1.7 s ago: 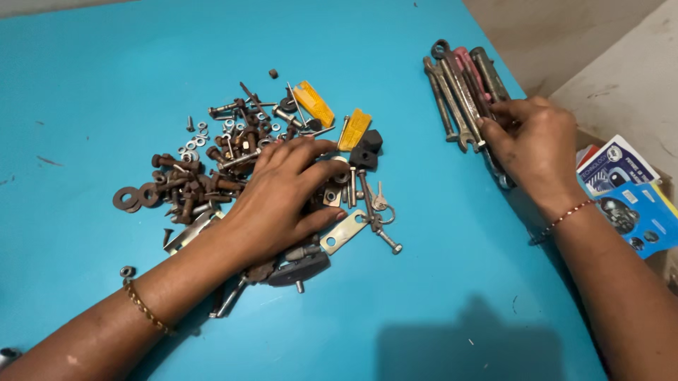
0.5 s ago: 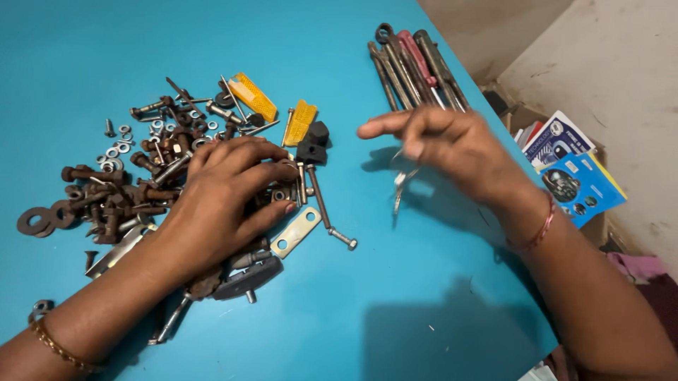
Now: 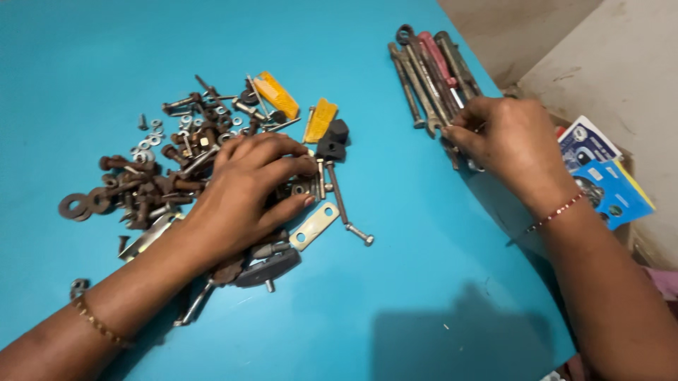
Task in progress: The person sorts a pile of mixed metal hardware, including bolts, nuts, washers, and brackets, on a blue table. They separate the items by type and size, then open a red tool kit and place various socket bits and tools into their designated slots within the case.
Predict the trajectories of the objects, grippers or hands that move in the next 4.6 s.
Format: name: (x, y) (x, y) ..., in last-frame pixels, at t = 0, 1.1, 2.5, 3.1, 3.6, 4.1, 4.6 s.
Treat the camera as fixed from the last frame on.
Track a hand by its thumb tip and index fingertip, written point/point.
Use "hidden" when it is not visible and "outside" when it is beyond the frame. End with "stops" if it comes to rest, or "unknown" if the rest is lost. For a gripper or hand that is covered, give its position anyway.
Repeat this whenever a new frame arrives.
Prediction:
small key on a ring: (451, 152) (463, 161) stops
black rubber block: (338, 130) (338, 130) (377, 146) hidden hidden (527, 75) (533, 95)
black rubber block: (332, 149) (332, 149) (332, 149) (332, 149) (350, 179) hidden hidden
short yellow reflector: (321, 120) (321, 120) (321, 120) (321, 120) (348, 123) (409, 105) (430, 115)
long thin silver screw: (307, 124) (307, 124) (307, 124) (307, 124) (342, 129) (378, 133) (415, 139)
long rusty rod bolt: (337, 193) (488, 127) hidden hidden hidden hidden hidden
left hand: (307, 203)/(309, 171) (308, 202)/(312, 170) (316, 222)/(319, 183) (317, 151)/(310, 135) (335, 140)/(327, 126) (390, 122)/(379, 104) (401, 155)/(384, 139)
right hand: (449, 132)/(461, 129) (468, 137)/(468, 120) (391, 167)/(369, 114) (363, 181)/(376, 160) (358, 189)/(356, 171) (508, 81)/(513, 72) (513, 94)/(515, 103)

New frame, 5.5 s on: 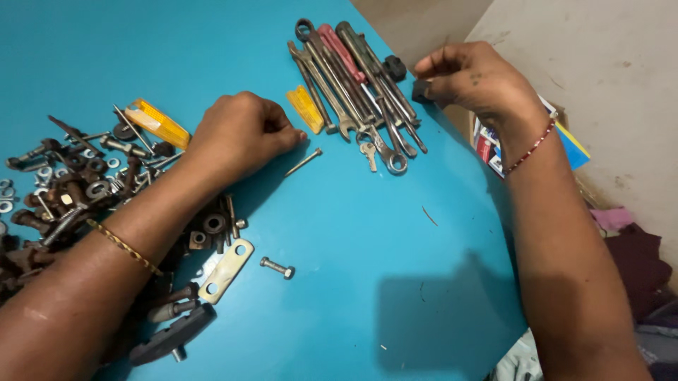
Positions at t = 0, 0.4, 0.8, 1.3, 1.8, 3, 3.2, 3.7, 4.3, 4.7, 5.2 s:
black rubber block: (423, 91) (416, 89) (411, 91) (410, 79) stops
long yellow reflector: (159, 124) (159, 124) (159, 124) (239, 149) (310, 134) (430, 109) stops
black brake pad with stud: (173, 334) (173, 334) (173, 334) (173, 334) (173, 334) (173, 334) (173, 334) (212, 298) (207, 289) (246, 274) (351, 163)
rusty flat bar with hole: (100, 322) (100, 322) (100, 322) (100, 322) hidden hidden (153, 287) (175, 282) (141, 256) (230, 207) (320, 158)
rusty hex bolt: (169, 297) (169, 297) (169, 297) (169, 297) (169, 297) (169, 297) (169, 297) (169, 297) (226, 288) (327, 170) (434, 102)
left hand: (299, 137)/(285, 138) (290, 142)/(284, 137) (146, 143)/(145, 78) (223, 146)/(227, 118) (303, 131)/(287, 103) (173, 233)/(166, 211) (123, 310)/(128, 285) (151, 303)/(168, 271) (137, 270)/(118, 262) (233, 293)/(228, 281) (336, 180)/(322, 179)
right hand: (429, 90)/(422, 74) (425, 94)/(426, 79) (409, 91)/(427, 75) (304, 165)/(307, 131) (348, 149)/(344, 116) (337, 203)/(333, 189) (273, 277)/(258, 267) (246, 305)/(212, 273) (234, 301)/(223, 276) (335, 183)/(334, 170) (440, 119)/(438, 110)

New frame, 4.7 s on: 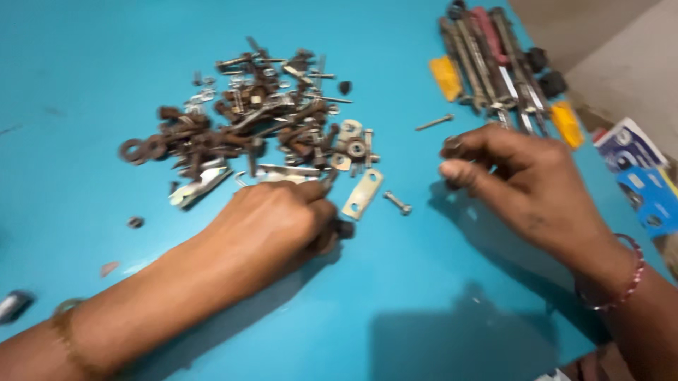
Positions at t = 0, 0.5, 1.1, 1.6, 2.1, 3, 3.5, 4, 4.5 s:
black brake pad with stud: (342, 229) (475, 154) (488, 159) (491, 164) (501, 149) (538, 134) (544, 149) stops
rusty flat bar with hole: (346, 163) (440, 142) (462, 143) (467, 148) (465, 136) (465, 177) (482, 176) (496, 157) (488, 159)
rusty hex bolt: (452, 153) (552, 122) (521, 137) (520, 135) hidden hidden hidden hidden hidden
left hand: (323, 241)/(322, 230) (448, 168)/(430, 163) (485, 160)/(468, 165) (487, 165)/(469, 169) (491, 155)/(465, 154) (482, 131)/(474, 144) (496, 135)/(484, 148) (464, 114)/(469, 94) (231, 162)/(235, 147)
right hand: (452, 169)/(449, 157) (557, 140)/(553, 130) (532, 152)/(539, 135) (528, 154)/(535, 138) (492, 183)/(509, 154) (530, 157)/(549, 131) (502, 190)/(531, 159) (469, 203)/(485, 184) (415, 216)/(413, 197)

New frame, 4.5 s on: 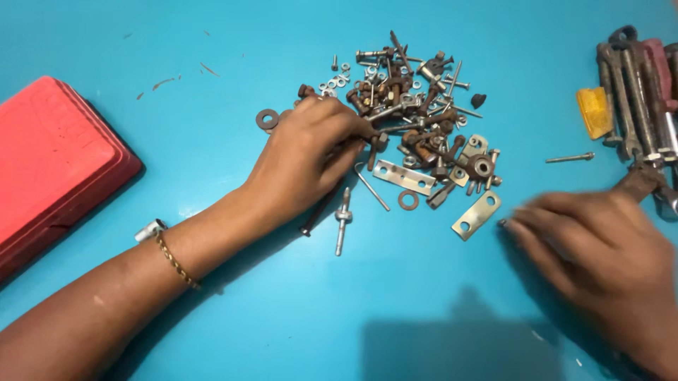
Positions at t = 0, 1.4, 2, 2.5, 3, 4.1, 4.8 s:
flat two-hole metal plate: (476, 215) (469, 205) (649, 183) outside outside (670, 131) (644, 133)
silver angle bracket with holes: (404, 177) (404, 177) (404, 177) hidden hidden hidden (403, 152)
shiny brass-toned bracket: hidden (333, 151) (497, 148) outside outside hidden (652, 160)
thin metal J-hook: (371, 187) (459, 211) outside outside outside outside (563, 188)
round eye fitting with stem: (481, 167) (481, 167) (481, 167) (481, 167) (481, 167) (481, 167) (449, 217)
left hand: (359, 146)/(368, 133) (295, 146)/(301, 145) (359, 143)/(357, 135) (650, 161)/(631, 158) (615, 166)/(629, 150) (404, 170)/(401, 163) (384, 164)/(385, 151)
right hand: (523, 237)/(527, 217) (495, 219)/(468, 191) (667, 199)/(671, 181) outside outside (643, 154)/(655, 141) (459, 233)/(455, 204)

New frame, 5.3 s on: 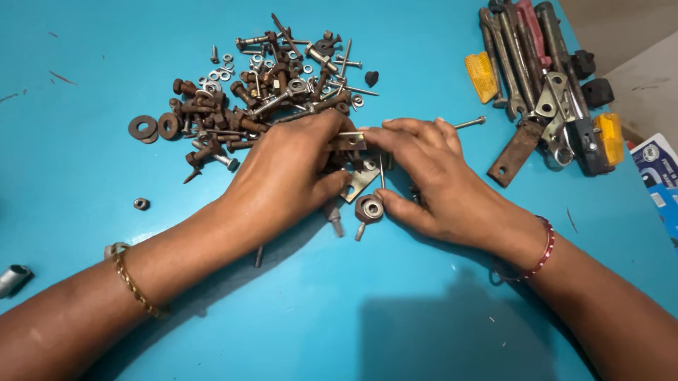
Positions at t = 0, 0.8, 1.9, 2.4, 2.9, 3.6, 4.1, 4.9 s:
long thin silver screw: (469, 123) (469, 123) (469, 123) (452, 116) (455, 155) (403, 183) (432, 175) (439, 160)
silver angle bracket with holes: (347, 141) (342, 118) (499, 66) (526, 61) stops
thin metal J-hook: (381, 175) (381, 175) (381, 175) (381, 175) (413, 182) hidden hidden hidden
bent metal plate with holes: (360, 180) (381, 184) (552, 68) (574, 68) (574, 68) (574, 68) (574, 68) hidden
left hand: (342, 178)/(341, 131) (339, 135)/(329, 125) (483, 42)/(477, 36) (407, 163)/(397, 154) (390, 173)/(376, 166) (371, 157)/(378, 138) (343, 118)/(349, 98) (336, 143)/(349, 130)
right hand: (384, 196)/(369, 132) (416, 171)/(411, 161) (558, 76)/(565, 66) (477, 118)/(470, 109) (474, 165)/(481, 165) (430, 193)/(429, 177) (448, 199)/(462, 192) (461, 186)/(466, 172)

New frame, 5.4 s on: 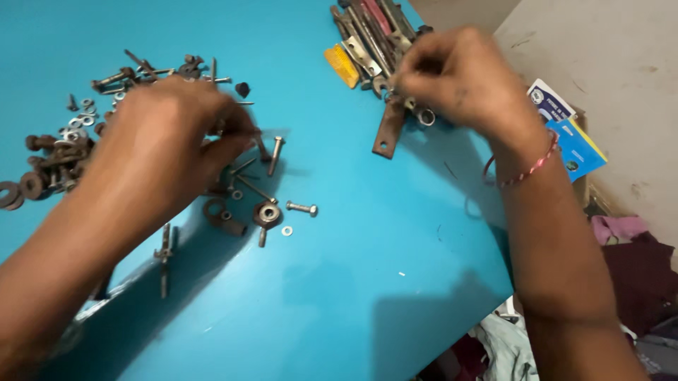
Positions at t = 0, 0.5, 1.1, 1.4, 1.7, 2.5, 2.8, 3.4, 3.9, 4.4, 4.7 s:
silver threaded stud with nut: (164, 257) (164, 257) (164, 257) (164, 257) (164, 257) (164, 257) (164, 257) (164, 257) (164, 257) (200, 306) (220, 333)
left hand: (243, 141)/(240, 124) (369, 54)/(364, 62) outside/(28, 8) (157, 229)/(151, 223) (152, 248)/(138, 247) outside (49, 191)/(46, 168) (102, 212)/(109, 185) (125, 189)/(131, 175) (228, 360)/(242, 338) (187, 350)/(195, 323)
right hand: (401, 86)/(403, 85) (398, 57)/(403, 56) (293, 173)/(289, 159) (238, 207)/(237, 195) (237, 203)/(244, 187) (149, 187)/(147, 168) (184, 229)/(180, 211) (216, 159)/(209, 146) (230, 212)/(221, 199) (247, 150)/(250, 146) (258, 128)/(255, 124)

